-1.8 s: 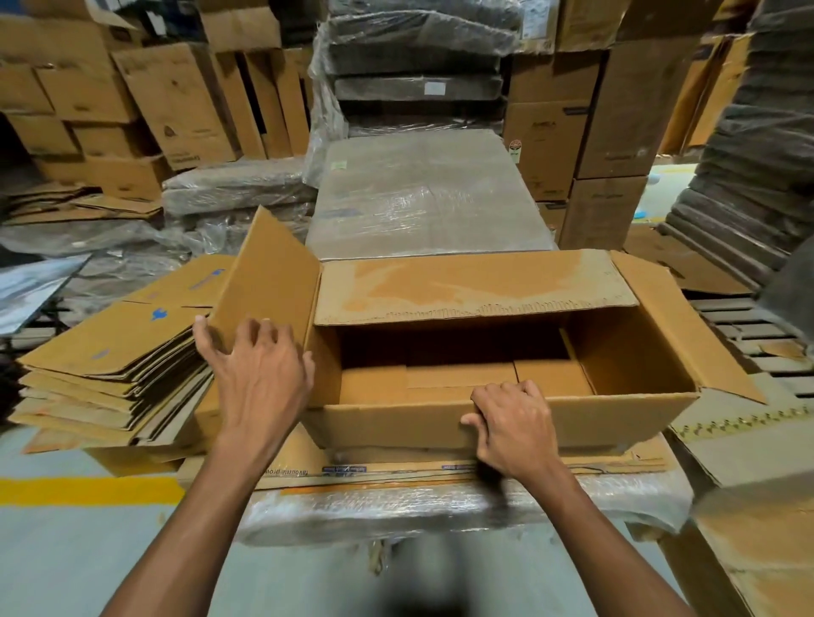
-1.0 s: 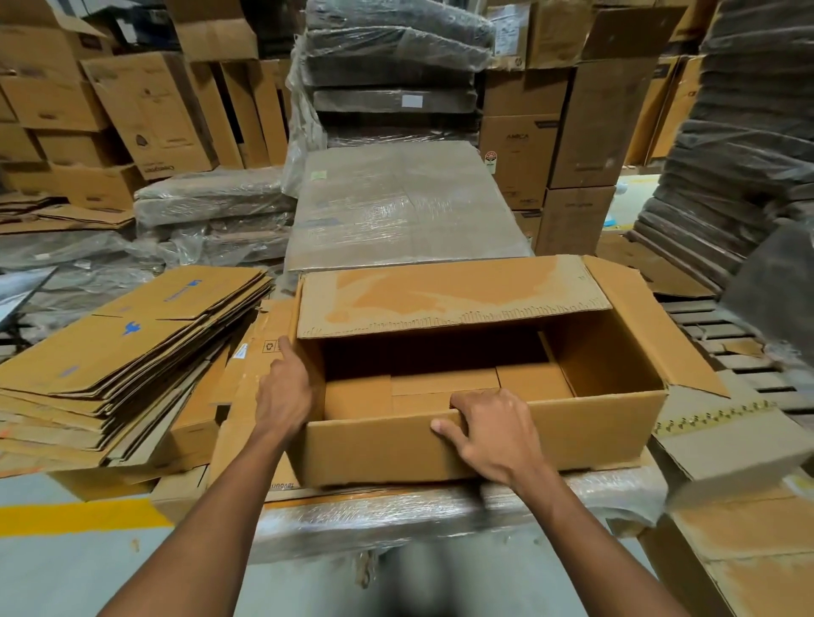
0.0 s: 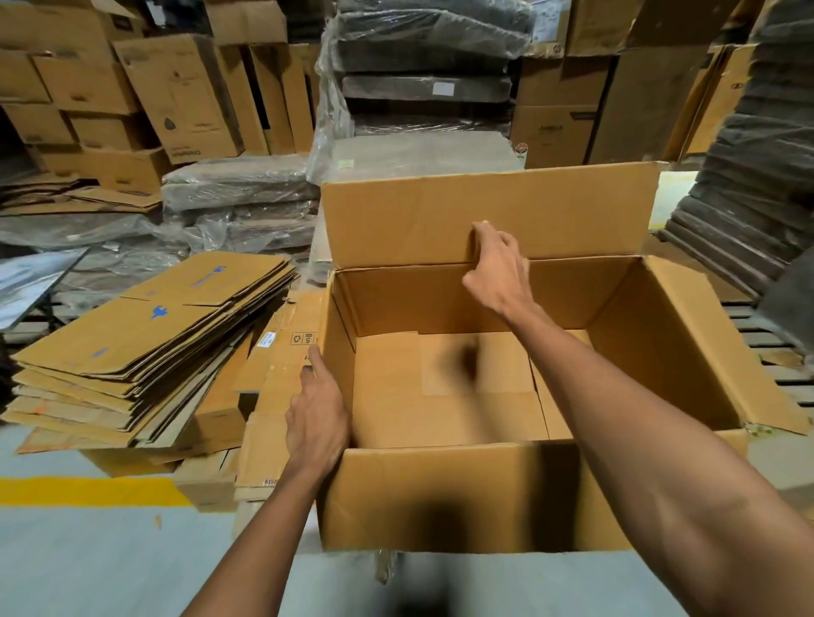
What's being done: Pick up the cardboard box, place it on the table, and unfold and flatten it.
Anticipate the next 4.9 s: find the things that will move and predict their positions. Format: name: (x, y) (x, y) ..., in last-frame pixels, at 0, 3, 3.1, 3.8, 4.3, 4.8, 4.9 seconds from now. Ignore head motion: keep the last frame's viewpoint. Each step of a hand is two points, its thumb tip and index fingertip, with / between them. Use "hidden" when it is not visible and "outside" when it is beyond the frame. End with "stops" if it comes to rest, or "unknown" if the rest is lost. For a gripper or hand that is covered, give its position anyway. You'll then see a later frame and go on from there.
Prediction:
orange-brown boAt cardboard box: (502, 375) (486, 360) (481, 349) (473, 393) (471, 387) (468, 393) (467, 405)
left hand: (331, 400)/(308, 344) (344, 442)/(320, 416) (358, 392)/(311, 377) (321, 358)/(293, 368) (349, 417)/(304, 406) (327, 283)/(261, 300) (338, 292)/(277, 307)
right hand: (476, 275)/(476, 230) (632, 430)/(659, 403) (636, 396)/(664, 377) (685, 366)/(676, 365) (608, 418)/(646, 403) (643, 319)/(676, 317) (637, 317)/(668, 315)

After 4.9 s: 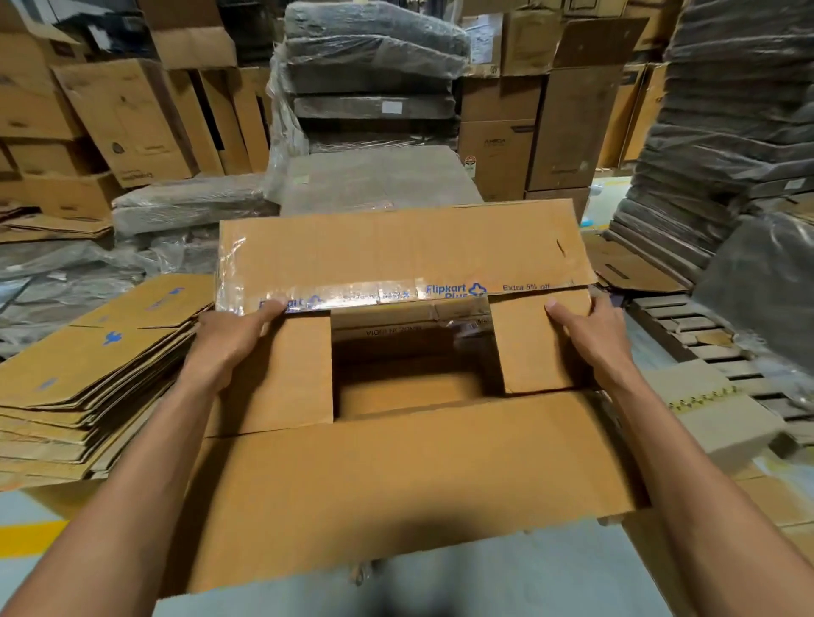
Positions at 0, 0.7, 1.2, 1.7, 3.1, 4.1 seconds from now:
orange-brown boAt cardboard box: (410, 388) (411, 398) (409, 392) (401, 375) (412, 347) (405, 346)
left hand: (281, 293)/(227, 313) (350, 381)/(252, 360) (340, 385)/(255, 368) (341, 396)/(254, 375) (339, 348)/(268, 325) (341, 345)/(275, 317)
right hand: (549, 298)/(578, 296) (491, 367)/(483, 353) (417, 308)/(436, 270) (416, 274)/(406, 227) (525, 298)/(536, 266) (426, 414)/(446, 391)

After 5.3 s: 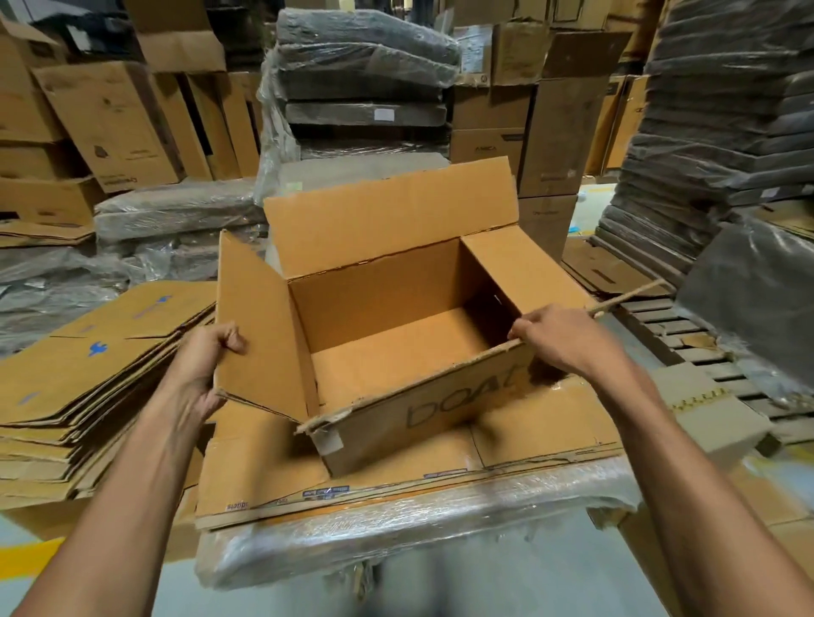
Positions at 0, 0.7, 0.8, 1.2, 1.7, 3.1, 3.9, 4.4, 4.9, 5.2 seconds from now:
orange-brown boAt cardboard box: (401, 324) (396, 346) (398, 343) (440, 346) (471, 342) (461, 363) (464, 338) (462, 349) (459, 367) (453, 381)
left hand: (250, 343)/(247, 342) (248, 348)/(243, 337) (248, 350)/(246, 339) (273, 363)/(276, 350) (323, 337)/(349, 321) (422, 319)/(461, 317) (413, 379)/(404, 377) (376, 320)/(366, 321) (350, 332)/(345, 334) (347, 339)/(346, 343)
right hand: (516, 327)/(518, 349) (503, 322)/(522, 337) (524, 311)/(531, 330) (614, 299)/(645, 258) (642, 356)/(681, 343) (440, 242)/(461, 255) (520, 195)/(517, 194) (506, 379)/(479, 401) (509, 397)/(505, 410) (504, 416)/(486, 425)

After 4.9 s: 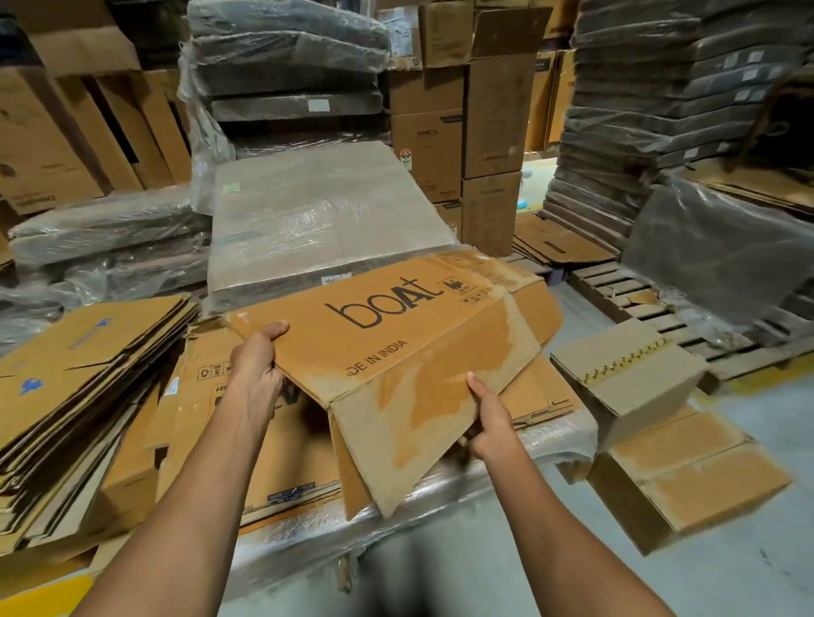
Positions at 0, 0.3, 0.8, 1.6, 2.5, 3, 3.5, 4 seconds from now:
orange-brown boAt cardboard box: (407, 350) (402, 364) (397, 330) (341, 318) (355, 366) (354, 376) (346, 381) (346, 381)
left hand: (292, 329)/(288, 332) (288, 337)/(288, 341) (355, 368)/(375, 357) (217, 361)/(205, 347) (228, 466)/(230, 464) (303, 474)/(306, 489) (457, 419)/(461, 423) (616, 349)/(620, 351)
right hand: (459, 373)/(458, 386) (456, 391)/(443, 403) (455, 352)/(455, 357) (499, 340)/(470, 359) (485, 406)/(483, 410) (471, 426)/(462, 428) (558, 430)/(550, 427) (655, 381)/(649, 377)

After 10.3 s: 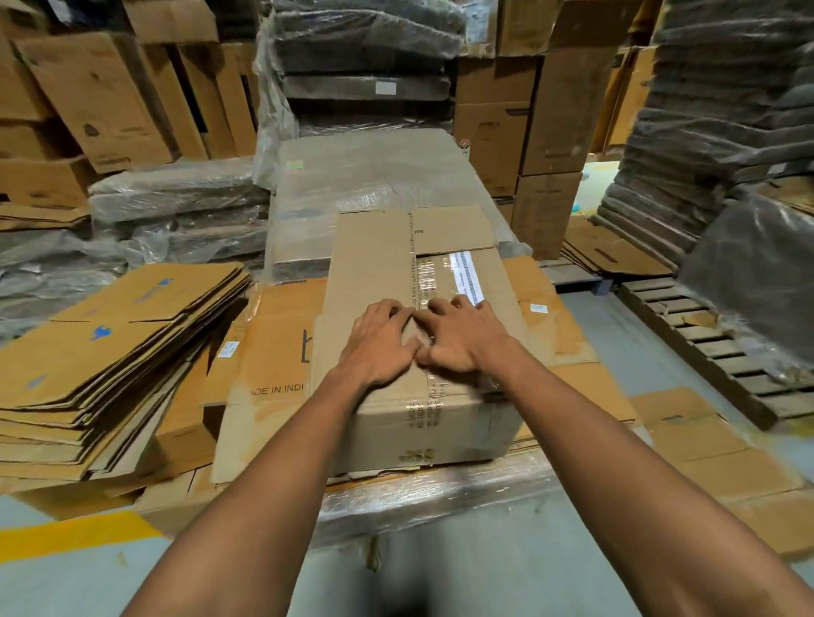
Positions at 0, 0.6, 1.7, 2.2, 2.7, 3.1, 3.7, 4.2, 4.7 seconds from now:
beige cardboard box with yellow tape: (417, 337) (426, 341) (447, 354) (446, 362) (445, 354) (433, 351) (435, 364) (458, 380) (493, 379)
left hand: (415, 338)/(412, 309) (438, 323)/(427, 305) (531, 505)/(502, 407) (487, 463)/(462, 399) (463, 398)/(441, 376) (286, 336)/(283, 320) (349, 394)/(313, 353) (352, 402)/(342, 367) (363, 401)/(371, 392)
right hand: (416, 349)/(416, 311) (430, 324)/(436, 310) (436, 332)/(444, 320) (479, 405)/(466, 363) (476, 432)/(466, 383) (471, 433)/(464, 378) (474, 442)/(465, 383) (416, 377)/(418, 363) (369, 380)/(369, 361)

